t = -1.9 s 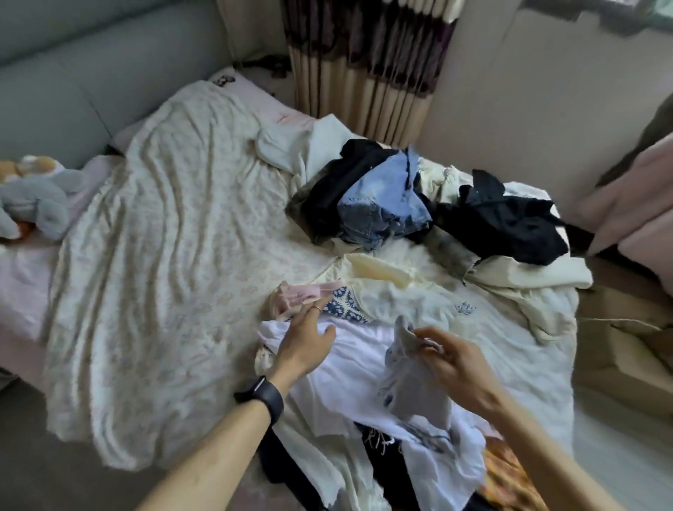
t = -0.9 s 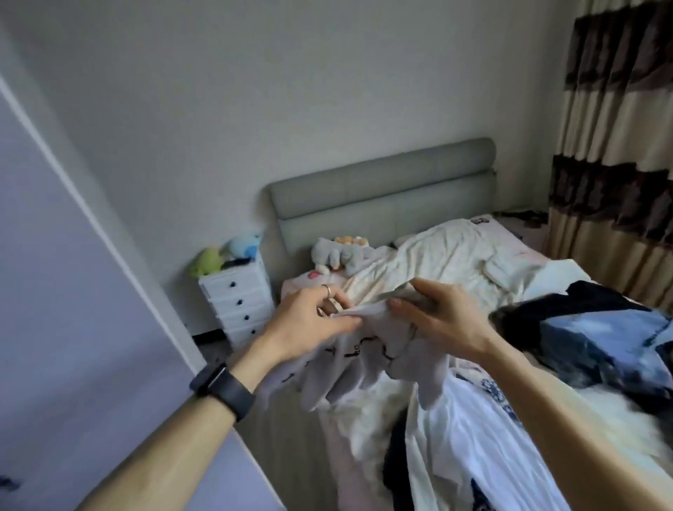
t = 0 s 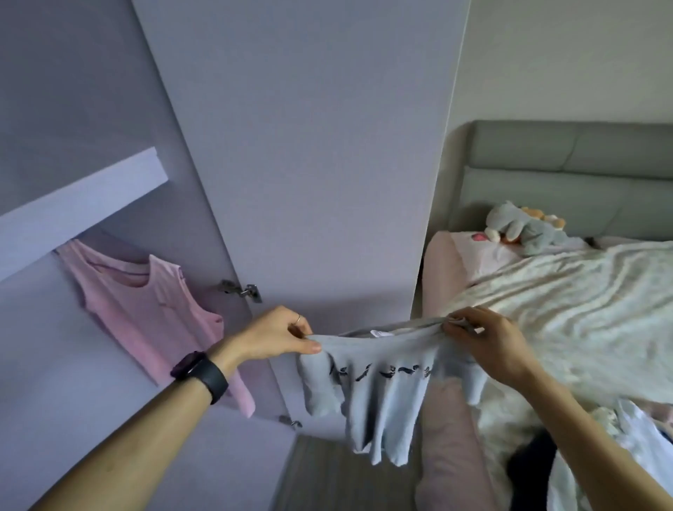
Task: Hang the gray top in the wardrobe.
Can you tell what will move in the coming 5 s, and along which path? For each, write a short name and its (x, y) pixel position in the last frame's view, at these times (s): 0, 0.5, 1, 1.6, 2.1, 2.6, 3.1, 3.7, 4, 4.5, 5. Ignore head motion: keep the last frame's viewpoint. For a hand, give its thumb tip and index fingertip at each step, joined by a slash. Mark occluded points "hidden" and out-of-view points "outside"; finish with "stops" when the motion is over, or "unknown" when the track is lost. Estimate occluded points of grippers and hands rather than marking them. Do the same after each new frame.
gray top with dachshund print: (381, 385) (281, 391) (211, 430) (172, 461) outside outside outside outside outside outside outside
left hand: (319, 351)/(307, 348) (221, 380)/(207, 380) (133, 438)/(115, 445) (118, 465)/(109, 459) outside outside unknown
right hand: (447, 329)/(446, 326) (337, 332)/(335, 330) (256, 352)/(253, 352) (166, 426)/(154, 428) outside outside outside outside outside outside (89, 450)/(147, 455)

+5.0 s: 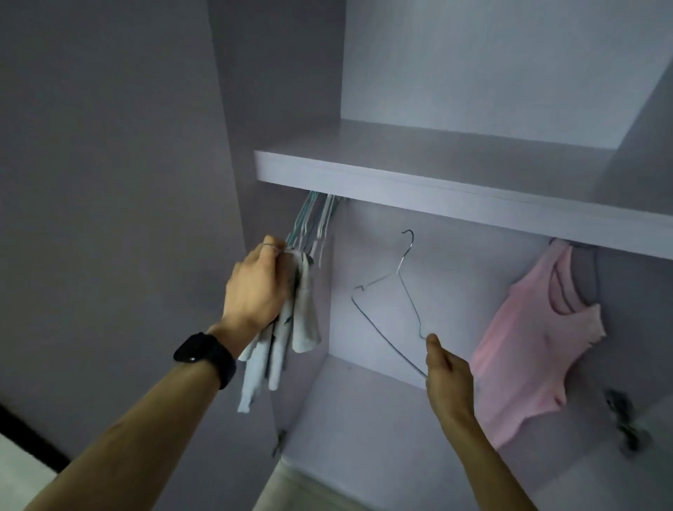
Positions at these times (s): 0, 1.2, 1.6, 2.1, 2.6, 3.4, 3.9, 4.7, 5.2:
gray top with dachshund print: (284, 321) (351, 453) (359, 486) (370, 496) (353, 441) (358, 406) (401, 410) (416, 400) (394, 406)
pale green wire hanger: (394, 311) (397, 400) (414, 408) (418, 441) (421, 377) (489, 270) (511, 229) (482, 284) (528, 261)
left hand: (282, 259)/(282, 254) (346, 420)/(345, 420) (357, 414)/(377, 388) (361, 413)/(368, 407) (297, 375)/(293, 376) (369, 317)/(372, 319) (395, 300)/(393, 305) (407, 289)/(407, 293) (394, 281)/(392, 286)
right hand: (430, 338)/(434, 378) (448, 441)/(425, 458) (430, 347)/(434, 372) (369, 418)/(381, 426) (428, 395)/(434, 405) (536, 291)/(551, 311) (560, 266)/(571, 278) (517, 298)/(535, 319) (566, 298)/(573, 303)

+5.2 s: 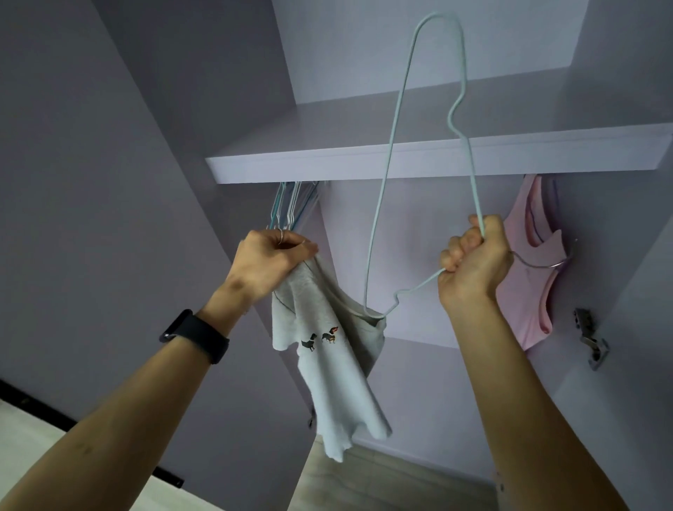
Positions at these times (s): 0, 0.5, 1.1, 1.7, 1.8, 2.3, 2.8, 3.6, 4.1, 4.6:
gray top with dachshund print: (331, 348) (328, 344) (333, 347) (335, 336) (336, 334) (341, 330) (363, 332) (323, 349) (305, 375) (312, 352)
pale green wire hanger: (426, 200) (418, 200) (353, 282) (365, 266) (359, 271) (364, 266) (343, 237) (308, 260) (295, 273) (294, 274)
left hand: (316, 245)/(315, 249) (316, 241)/(316, 244) (281, 235)/(287, 236) (224, 236)/(225, 239) (228, 236)/(229, 241) (232, 233)/(234, 234) (272, 255)/(271, 262) (291, 245)/(294, 252) (274, 258)/(280, 257) (289, 252)/(290, 265)
right hand: (469, 226)/(468, 229) (458, 228)/(459, 233) (397, 283)/(421, 297) (398, 244)/(417, 263) (388, 250)/(410, 262) (384, 248)/(408, 257) (343, 210)/(368, 219) (339, 236)/(337, 239) (362, 300)/(360, 304) (357, 266)/(357, 244)

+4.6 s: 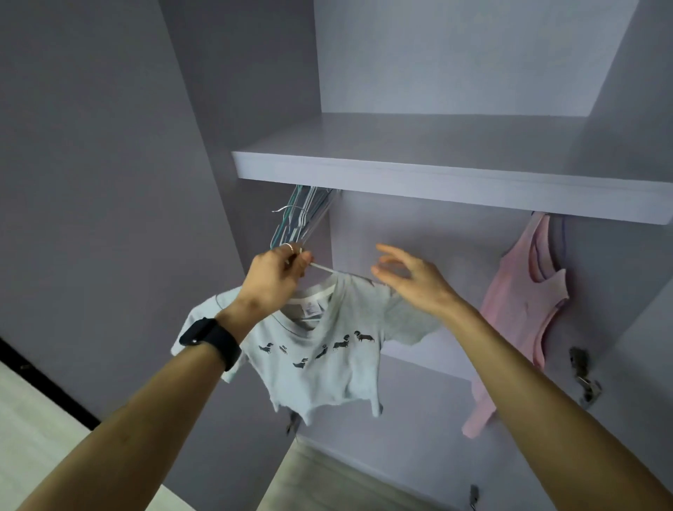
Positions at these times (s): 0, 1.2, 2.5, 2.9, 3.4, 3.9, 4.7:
gray top with dachshund print: (316, 353) (324, 352) (473, 329) (494, 293) (502, 291) (491, 275) (491, 275)
pale green wire hanger: (310, 274) (344, 278) (493, 258) (519, 230) (517, 228) (498, 219) hidden
left hand: (307, 252)/(306, 264) (347, 260)/(348, 270) (429, 196)/(425, 163) (428, 203)/(424, 169) (431, 202)/(423, 167) (428, 211)/(423, 169) outside/(500, 507)
right hand: (371, 274)/(372, 254) (382, 305)/(383, 309) (502, 289)/(495, 297) (531, 250)/(534, 256) (537, 252)/(538, 253) (498, 276)/(503, 268) outside

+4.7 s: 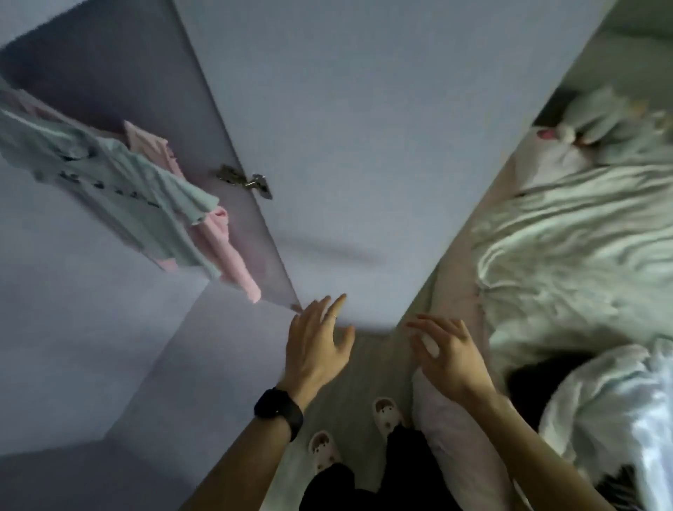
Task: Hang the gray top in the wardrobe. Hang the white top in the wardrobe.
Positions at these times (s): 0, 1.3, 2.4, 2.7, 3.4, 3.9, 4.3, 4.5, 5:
white top with black print: (636, 411) (636, 411) outside hidden outside (384, 297) (252, 313) (210, 325) (158, 450)
left hand: (351, 326)/(342, 295) (656, 373)/(660, 352) outside outside outside (252, 254)/(266, 242) (101, 312)/(111, 297) (27, 399)/(51, 371) outside
right hand: (413, 342)/(408, 327) outside outside outside outside (421, 235)/(430, 251) (283, 215)/(285, 208) (235, 240)/(236, 236) (125, 328)/(144, 314)

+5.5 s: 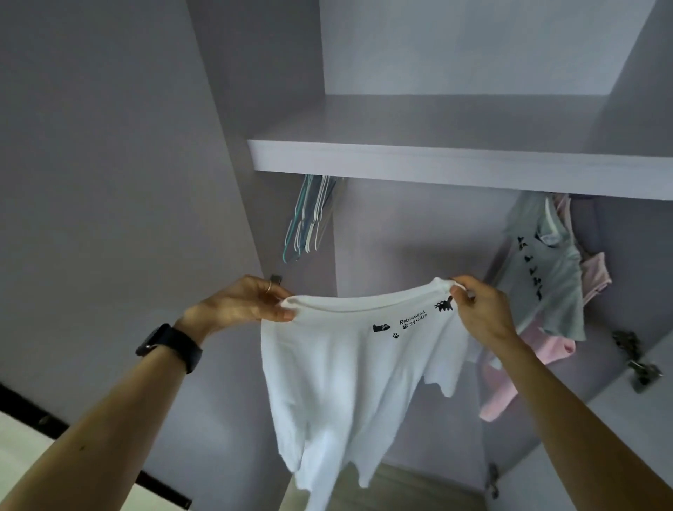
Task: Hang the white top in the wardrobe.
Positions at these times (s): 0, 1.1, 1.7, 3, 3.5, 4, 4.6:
white top with black print: (352, 374) (348, 380) (303, 357) (251, 337) (267, 349) (352, 441) (344, 435)
white wire hanger: hidden hidden hidden (335, 194) (395, 273) (378, 361) (364, 328)
left hand: (297, 316)/(295, 311) (348, 307)/(345, 302) (275, 268)/(275, 263) (219, 258)/(222, 247) (238, 270)/(236, 263) (332, 375)/(328, 362) (335, 348)/(347, 341)
right hand: (456, 288)/(449, 285) (355, 308)/(350, 308) (341, 265)/(340, 260) (356, 207)/(357, 211) (435, 291)/(442, 317) (447, 390)/(483, 419) (438, 375)/(458, 410)

